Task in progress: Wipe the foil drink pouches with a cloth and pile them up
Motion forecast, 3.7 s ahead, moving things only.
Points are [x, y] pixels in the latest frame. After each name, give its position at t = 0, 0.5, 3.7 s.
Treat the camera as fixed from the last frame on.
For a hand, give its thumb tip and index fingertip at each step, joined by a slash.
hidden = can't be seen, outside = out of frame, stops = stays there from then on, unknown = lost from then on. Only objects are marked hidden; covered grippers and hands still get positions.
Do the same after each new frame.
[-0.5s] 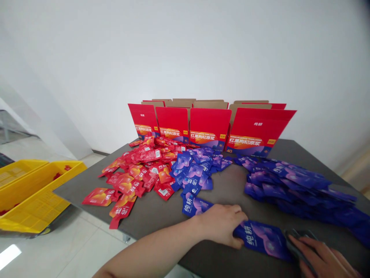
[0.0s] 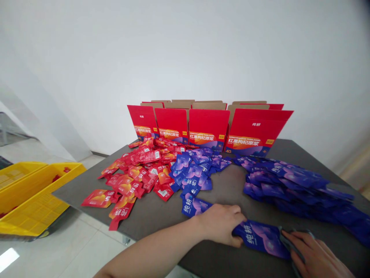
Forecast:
blue foil drink pouch: [263, 237] [257, 222] [256, 188]
left hand: [245, 245]/[246, 223] [243, 221]/[245, 217] [251, 182]/[260, 185]
right hand: [289, 250]/[281, 234] [281, 248]/[274, 226] unknown

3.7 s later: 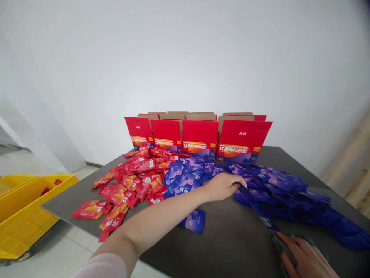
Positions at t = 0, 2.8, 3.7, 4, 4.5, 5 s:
grey cloth: hidden [297, 256] [294, 255] [280, 253] [284, 253] [287, 253]
blue foil drink pouch: [243, 194] [230, 194] stops
blue foil drink pouch: [193, 220] [247, 246] [250, 243] [240, 240] [254, 247] [254, 246]
left hand: [239, 188]/[247, 191] [243, 244]/[240, 228] [233, 239]/[234, 224] [230, 239]/[236, 223] [232, 241]/[235, 229] [231, 238]/[236, 230]

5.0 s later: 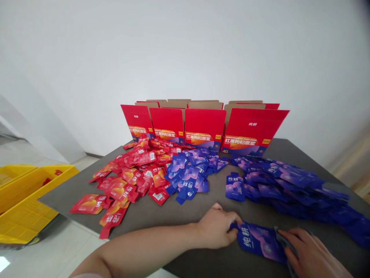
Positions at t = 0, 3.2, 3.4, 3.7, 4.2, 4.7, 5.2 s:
grey cloth: [294, 249] [290, 239] [290, 240] [291, 240] [295, 245] [306, 255] [303, 254]
blue foil drink pouch: hidden [195, 178] [195, 182] [186, 189] [259, 228] [248, 234] [254, 237]
left hand: [237, 234]/[243, 225] [196, 185]/[196, 169] [195, 187]/[199, 170] [189, 191]/[191, 180] [257, 242]/[257, 237] [244, 253]/[241, 222] [248, 254]/[244, 219]
right hand: [287, 245]/[278, 233] [284, 242]/[277, 226] [283, 242]/[278, 226] [284, 244]/[277, 226] [286, 246]/[278, 228] [262, 242]/[254, 227] [273, 237]/[268, 226]

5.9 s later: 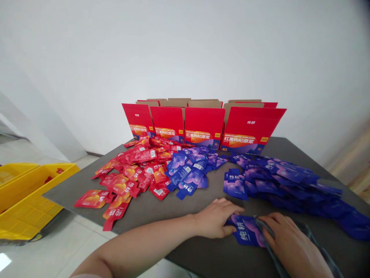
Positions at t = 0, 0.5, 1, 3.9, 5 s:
grey cloth: [295, 242] [287, 242] [292, 244] [294, 242] [288, 249]
blue foil drink pouch: [249, 230] [250, 229] [244, 230] [253, 231] [238, 228]
left hand: [237, 234]/[245, 213] [240, 246]/[246, 220] [238, 237]/[249, 217] [239, 247]/[236, 220] [236, 242]/[233, 216]
right hand: [264, 229]/[258, 222] [262, 254]/[246, 239] [259, 238]/[253, 222] [282, 236]/[279, 224] [247, 235]/[241, 222]

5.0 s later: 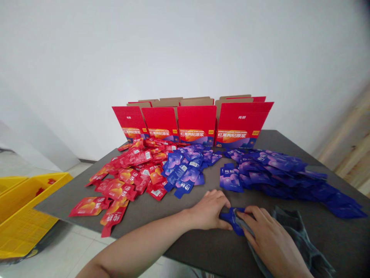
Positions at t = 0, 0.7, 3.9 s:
left hand: [235, 234]/[231, 210] [234, 229]/[233, 209] [197, 184]/[196, 170]
right hand: [245, 226]/[238, 215] [254, 222]/[251, 210] unknown

